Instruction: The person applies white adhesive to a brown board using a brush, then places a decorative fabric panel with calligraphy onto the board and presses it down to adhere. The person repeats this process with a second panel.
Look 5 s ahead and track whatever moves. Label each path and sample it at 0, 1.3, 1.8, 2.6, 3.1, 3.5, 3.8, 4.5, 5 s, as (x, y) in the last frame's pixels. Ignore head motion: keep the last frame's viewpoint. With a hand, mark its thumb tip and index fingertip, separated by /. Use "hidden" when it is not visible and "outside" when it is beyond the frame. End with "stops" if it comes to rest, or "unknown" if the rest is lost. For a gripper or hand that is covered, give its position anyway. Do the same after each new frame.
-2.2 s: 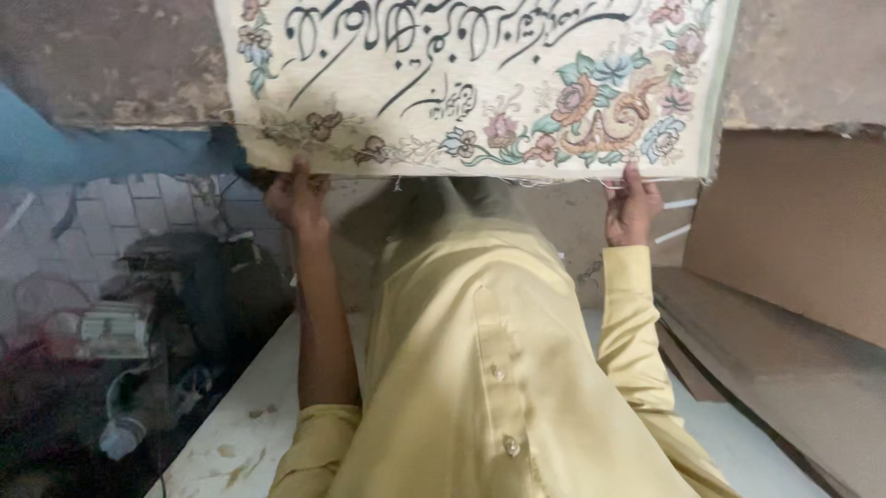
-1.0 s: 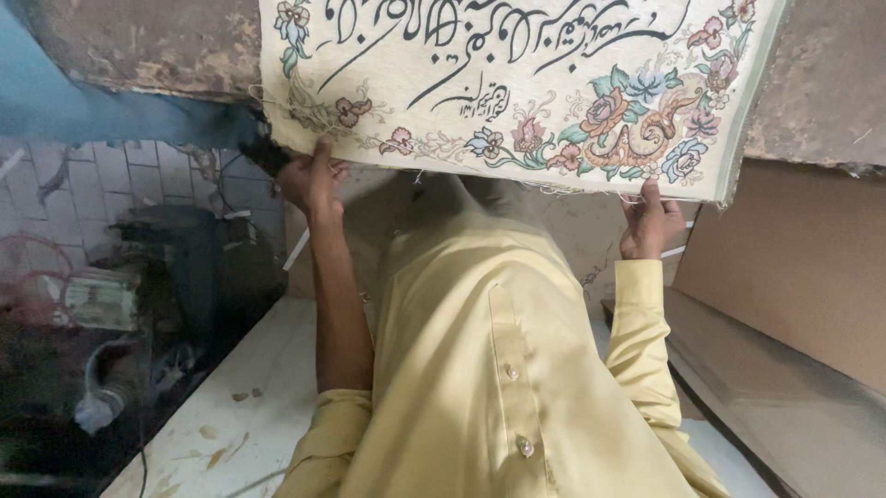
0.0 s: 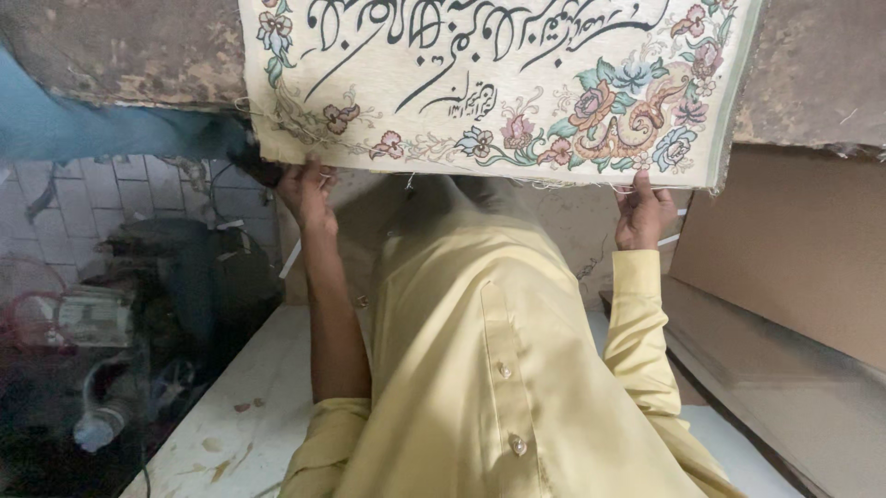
floral calligraphy fabric panel: (494, 66) (500, 68) (497, 70) (466, 65) (468, 60) (491, 74) (495, 69) (485, 75) (481, 72)
left hand: (313, 141)/(315, 147) (311, 141)/(307, 129) (314, 142)/(308, 130) (306, 150)/(297, 144) (306, 152)/(303, 147) (312, 142)/(308, 141) (311, 140)/(308, 141) (350, 147)/(334, 113) (341, 186)/(336, 155)
right hand: (644, 163)/(645, 162) (638, 166)/(650, 155) (639, 170)/(646, 160) (642, 175)/(645, 178) (649, 175)/(652, 174) (652, 168)/(659, 171) (654, 166)/(657, 161) (535, 164)/(536, 141) (480, 179)/(470, 114)

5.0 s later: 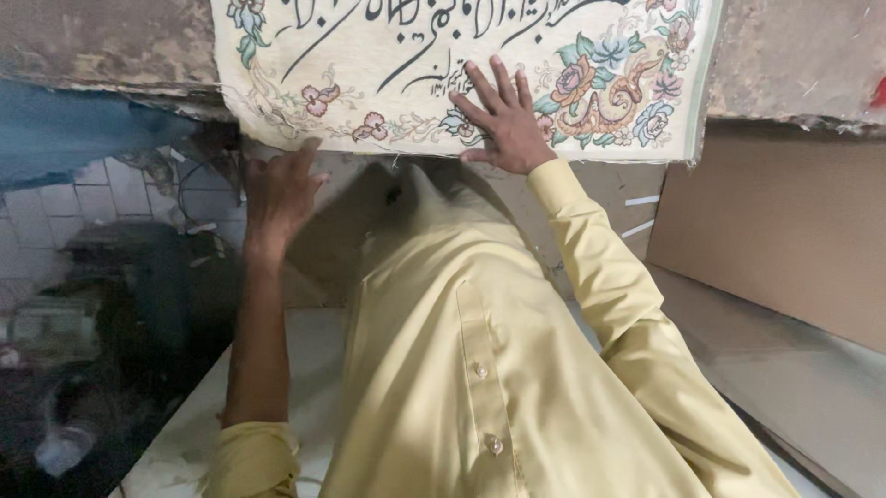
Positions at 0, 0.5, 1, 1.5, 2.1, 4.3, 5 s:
floral calligraphy fabric panel: (467, 53) (467, 53) (467, 53) (467, 53) (460, 7) outside outside
loose white thread: hidden (367, 149) (398, 199) hidden hidden hidden hidden
left hand: (324, 174)/(318, 142) (302, 141)/(300, 135) (311, 208)/(312, 200) (274, 200)/(249, 199) (267, 94)/(246, 91) (275, 96)/(273, 100) outside
right hand: (464, 162)/(452, 96) (453, 168)/(451, 90) (454, 152)/(453, 87) (484, 160)/(472, 107) (549, 224)/(543, 206) unknown

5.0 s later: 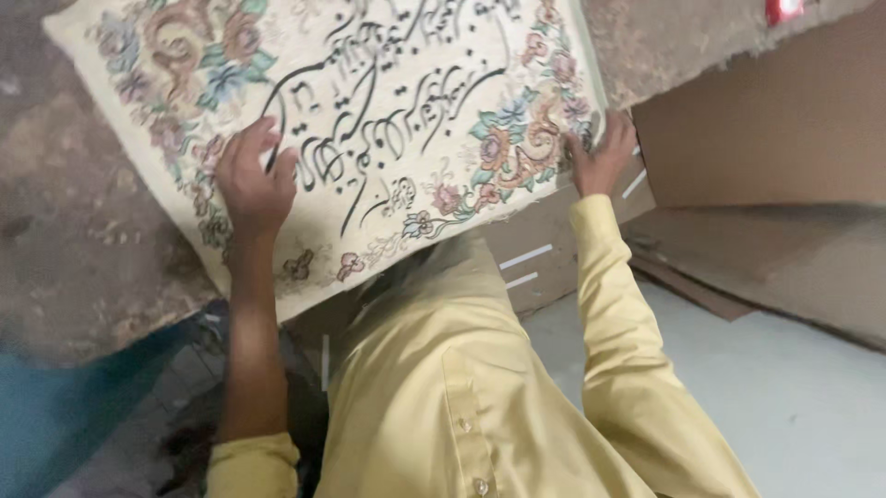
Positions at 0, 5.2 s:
floral calligraphy fabric panel: (360, 118) (383, 97)
right hand: (568, 136)/(609, 110) (563, 174)/(578, 167)

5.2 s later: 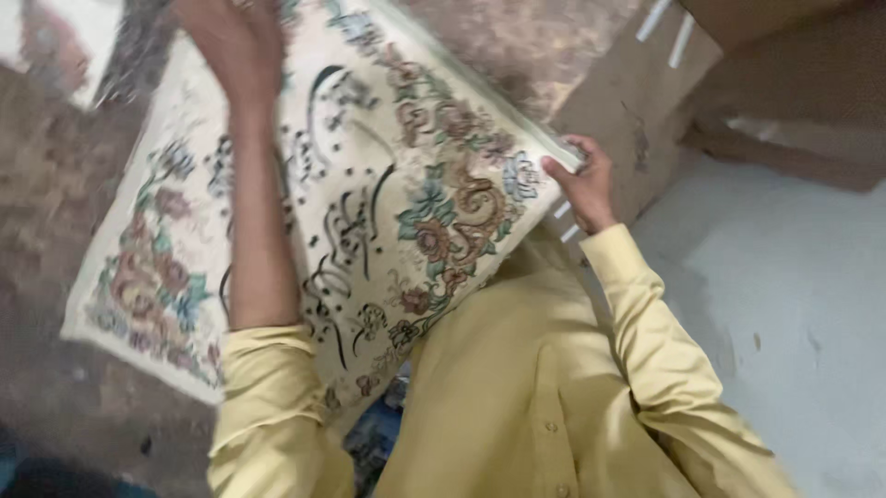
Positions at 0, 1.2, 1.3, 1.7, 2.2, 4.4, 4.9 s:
floral calligraphy fabric panel: (321, 201) (312, 199) (312, 198) (319, 208) (311, 223) (326, 203) (310, 207)
right hand: (545, 161)/(561, 140) (566, 102)/(579, 78) (566, 102)/(579, 78) (565, 107)/(577, 80) (546, 132)/(569, 96) (520, 168)/(546, 145) (523, 163)/(548, 148)

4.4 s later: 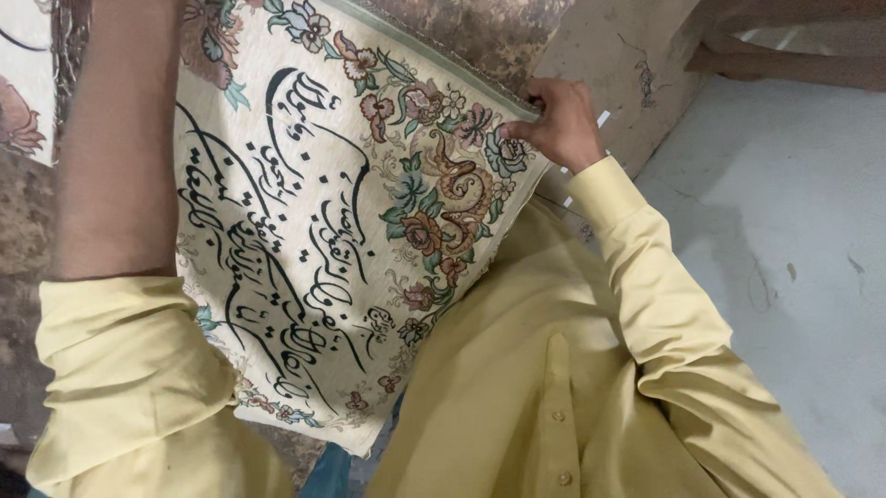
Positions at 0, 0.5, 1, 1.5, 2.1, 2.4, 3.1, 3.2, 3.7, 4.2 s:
floral calligraphy fabric panel: (312, 208) (297, 214) (293, 225) (340, 219) (326, 219) (327, 218) (329, 219) (329, 219) (336, 220) (333, 226)
right hand: (504, 135)/(529, 106) (506, 130)/(530, 109) (519, 116)/(535, 94) (552, 61)/(559, 43) (539, 52)/(536, 39) (535, 56)/(531, 35) (527, 66)/(526, 43) (526, 66)/(530, 46) stops

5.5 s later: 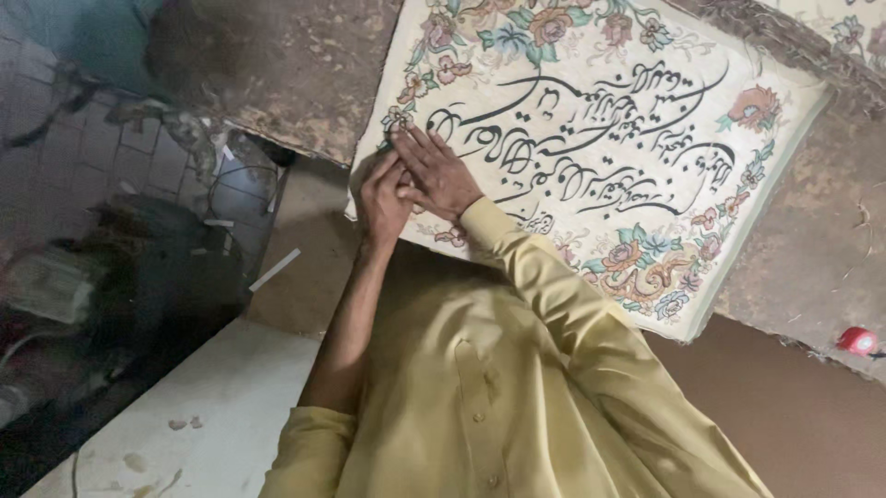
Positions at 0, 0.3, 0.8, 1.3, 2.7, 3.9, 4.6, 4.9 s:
floral calligraphy fabric panel: (581, 145) (575, 145) (566, 115) (571, 124) (559, 132) (573, 130) (574, 143) (574, 143)
left hand: (406, 177)/(405, 158) (408, 176)/(408, 161) (409, 179)/(410, 165) (389, 187)/(403, 154) (424, 237)/(385, 198) (382, 179)/(400, 149) (400, 146)/(408, 120) (425, 141)/(423, 107)
right hand: (392, 197)/(394, 136) (411, 167)/(412, 105) unknown

